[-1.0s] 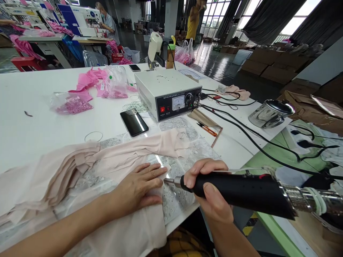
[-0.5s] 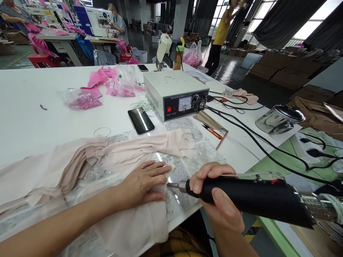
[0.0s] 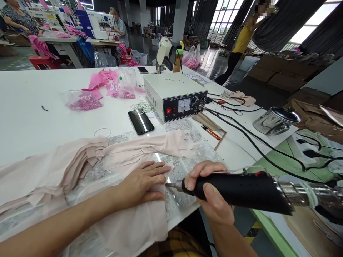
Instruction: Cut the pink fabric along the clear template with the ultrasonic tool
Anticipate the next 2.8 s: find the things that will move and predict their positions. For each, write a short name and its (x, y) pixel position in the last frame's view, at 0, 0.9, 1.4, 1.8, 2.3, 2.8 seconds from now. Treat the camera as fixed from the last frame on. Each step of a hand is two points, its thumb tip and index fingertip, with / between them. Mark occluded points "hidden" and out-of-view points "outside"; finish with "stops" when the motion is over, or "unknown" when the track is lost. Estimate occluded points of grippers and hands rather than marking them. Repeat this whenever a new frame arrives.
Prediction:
black ultrasonic cutting tool: (240, 191) (214, 182) (208, 181) stops
pale pink fabric piece: (129, 225) (141, 215) (129, 226) (93, 237) outside outside
left hand: (164, 200)/(164, 186) (128, 210)/(123, 211) (116, 209)/(113, 217) (64, 221)/(53, 234) outside outside

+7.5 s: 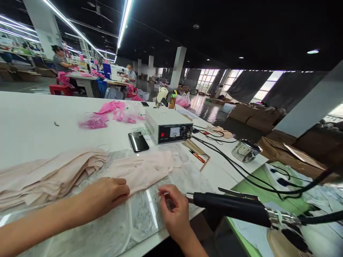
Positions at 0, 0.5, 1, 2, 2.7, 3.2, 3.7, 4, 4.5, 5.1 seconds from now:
black ultrasonic cutting tool: (232, 207) (232, 207) (232, 207) (232, 207) (232, 207) (232, 207) (232, 207) (232, 207) (232, 207) (226, 187)
pale pink fabric piece: (131, 180) (110, 208) (113, 220) (109, 233) (114, 223) (108, 229) (112, 223) (114, 220) (114, 215) (110, 227)
left hand: (127, 192)/(120, 202) (92, 240)/(101, 245) (102, 243)/(105, 240) (126, 237)/(147, 221) (140, 233)/(158, 211) (138, 235)/(154, 214) (140, 233)/(155, 214) stops
right hand: (165, 197)/(159, 194) (148, 202)/(142, 196) (155, 200)/(150, 198) (167, 201)/(162, 204) (177, 214)/(167, 205) (177, 215)/(167, 207) (178, 214)/(168, 205) (178, 213)/(167, 202) (225, 209)/(233, 190) (222, 188)/(212, 178)

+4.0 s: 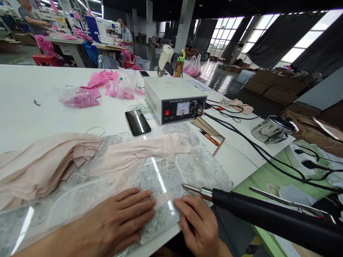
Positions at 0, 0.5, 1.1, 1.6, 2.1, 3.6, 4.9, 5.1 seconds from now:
black ultrasonic cutting tool: (276, 218) (276, 218) (286, 215) (274, 216) (266, 211) (230, 207) (258, 228) (254, 233)
pale pink fabric piece: (107, 227) (105, 221) (103, 235) (91, 243) (91, 245) outside outside outside
left hand: (141, 235)/(160, 213) (137, 235)/(159, 214) (140, 234)/(160, 214) (139, 235)/(157, 216) (141, 238)/(156, 218) (142, 244)/(155, 220) (142, 241)/(155, 221) (139, 244)/(155, 223)
right hand: (187, 212)/(174, 202) (254, 217)/(263, 187) (267, 206)/(248, 187) (251, 209)/(233, 192) (244, 206)/(227, 190) (212, 206)/(201, 191) (231, 218)/(215, 201) (226, 217)/(212, 200)

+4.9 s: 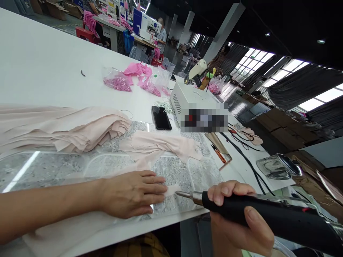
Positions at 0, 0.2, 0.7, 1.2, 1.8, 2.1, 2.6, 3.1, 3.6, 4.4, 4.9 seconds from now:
black ultrasonic cutting tool: (276, 215) (269, 217) (275, 223) (274, 212) (271, 202) (272, 200) (269, 197) (265, 195) (266, 209) (261, 207) (258, 210)
pale pink fabric piece: (99, 223) (99, 222) (100, 212) (111, 197) (117, 192) (121, 187) (119, 190) (112, 193) (107, 198) (104, 201) (99, 205)
left hand: (155, 212)/(166, 202) (155, 212)/(167, 202) (154, 193)/(166, 183) (153, 198)/(170, 186) (152, 199)/(153, 193) (150, 199)/(156, 192) (153, 198)/(157, 192) (146, 199)/(155, 193) (147, 200)/(156, 195) stops
right hand: (249, 209)/(237, 195) (244, 208)/(235, 194) (245, 205)/(239, 194) (245, 196)/(238, 187) (244, 189)/(236, 181) (245, 185)/(238, 179) (242, 184)/(237, 176) (241, 184)/(235, 175) (244, 200)/(235, 187) (235, 196)/(228, 188) (232, 201)/(223, 189)

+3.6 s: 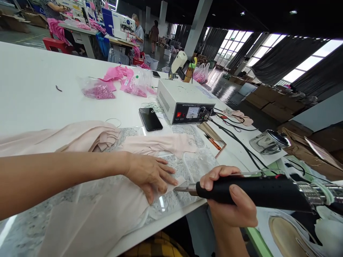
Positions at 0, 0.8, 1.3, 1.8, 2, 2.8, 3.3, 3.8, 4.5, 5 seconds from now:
black ultrasonic cutting tool: (253, 191) (248, 191) (245, 194) (242, 197) (239, 198) (229, 201) (226, 204) (274, 210) (278, 202) (274, 191)
pale pink fabric piece: (107, 213) (104, 217) (100, 223) (100, 223) (99, 224) (99, 225) (98, 226) (101, 220) (126, 197) (140, 182)
left hand: (149, 204)/(157, 197) (150, 205)/(155, 199) (150, 205)/(155, 199) (152, 205)/(155, 199) (151, 205)/(155, 200) (150, 204)/(154, 200) (149, 204)/(155, 200) (155, 207)/(161, 197) (155, 212)/(166, 191) (172, 190)/(176, 179)
right hand: (234, 187)/(224, 176) (225, 184)/(219, 178) (222, 190)/(213, 181) (220, 192)/(212, 183) (217, 195)/(207, 185) (208, 199)/(200, 188) (204, 201)/(195, 191) (246, 202)/(233, 188) (261, 193)/(249, 182) (260, 186)/(251, 176)

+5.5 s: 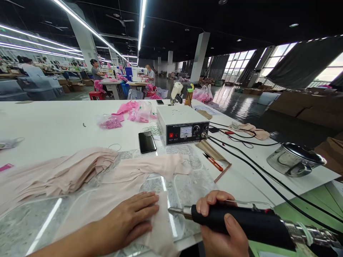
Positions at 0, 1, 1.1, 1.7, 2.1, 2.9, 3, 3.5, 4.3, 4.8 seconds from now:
black ultrasonic cutting tool: (244, 223) (223, 208) (222, 207) (221, 206) (217, 200) (209, 195) (209, 195) (208, 194) (221, 204) (221, 203)
pale pink fabric piece: (115, 211) (114, 206) (115, 205) (115, 205) (114, 205) (113, 208) (112, 208) (112, 209) (111, 205) (111, 206)
left hand: (150, 227)/(162, 210) (153, 220)/(167, 204) (154, 220)/(166, 204) (154, 218)/(166, 204) (154, 219)/(166, 204) (154, 218)/(165, 205) (154, 219)/(166, 205) (154, 220)/(165, 205) (154, 217)/(167, 207) (155, 217)/(167, 208)
right hand: (230, 214)/(220, 201) (215, 203)/(204, 194) (215, 204)/(205, 192) (216, 205)/(205, 193) (212, 197)/(205, 187) (198, 191)/(195, 187) (198, 190)/(194, 186) (196, 188)/(191, 184) (209, 196)/(202, 187) (208, 199)/(202, 191)

